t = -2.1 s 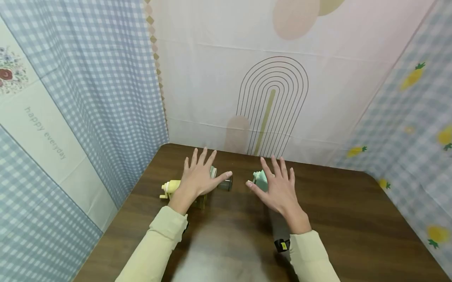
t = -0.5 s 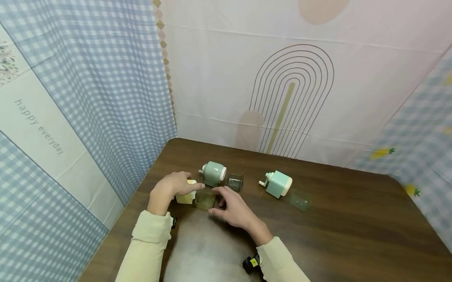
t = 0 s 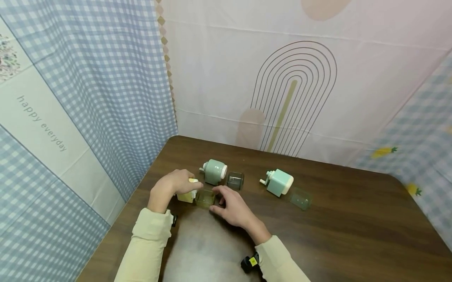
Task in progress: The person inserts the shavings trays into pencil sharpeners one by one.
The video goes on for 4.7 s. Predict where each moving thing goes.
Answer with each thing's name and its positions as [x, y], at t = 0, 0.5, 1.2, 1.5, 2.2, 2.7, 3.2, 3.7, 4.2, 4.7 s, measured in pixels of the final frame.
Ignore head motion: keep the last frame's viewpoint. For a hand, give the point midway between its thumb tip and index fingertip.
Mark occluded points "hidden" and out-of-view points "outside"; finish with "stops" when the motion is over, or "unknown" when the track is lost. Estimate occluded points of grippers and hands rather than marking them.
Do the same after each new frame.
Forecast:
right hand: [212, 198] [211, 198] [208, 196] [207, 195] [204, 195] [202, 195] [199, 194] stops

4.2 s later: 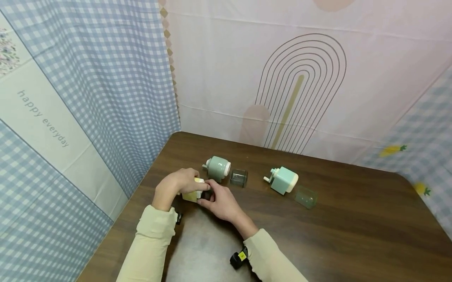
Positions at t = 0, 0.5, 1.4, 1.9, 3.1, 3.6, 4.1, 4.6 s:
left hand: [206, 183] [205, 184] [208, 183] [217, 157] unknown
right hand: [201, 192] [201, 192] [203, 191] [229, 184] [272, 144] [268, 147] [255, 151] [239, 169]

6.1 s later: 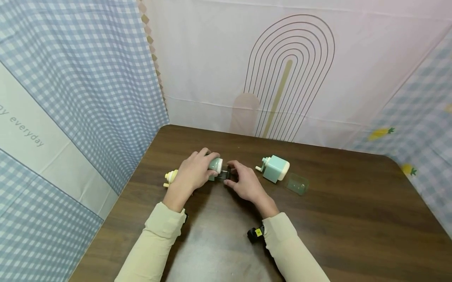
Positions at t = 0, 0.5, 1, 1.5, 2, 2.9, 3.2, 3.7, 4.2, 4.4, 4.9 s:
left hand: [221, 164] [225, 167] [225, 167] [229, 157] [246, 162] [276, 174] [286, 165] [292, 176] [286, 174] stops
right hand: [227, 172] [223, 170] [222, 170] [237, 162] [264, 154] [286, 165] [294, 168] [299, 182] [299, 189] stops

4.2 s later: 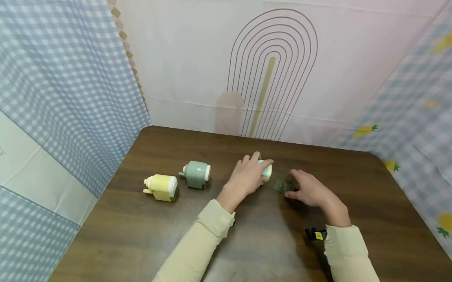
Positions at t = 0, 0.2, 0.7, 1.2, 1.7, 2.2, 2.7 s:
translucent green shavings tray: [284, 185] [284, 185] [281, 184] [277, 183] [275, 179] stops
right hand: [287, 184] [286, 184] [285, 181] [280, 181] [275, 176] [271, 174] [270, 174]

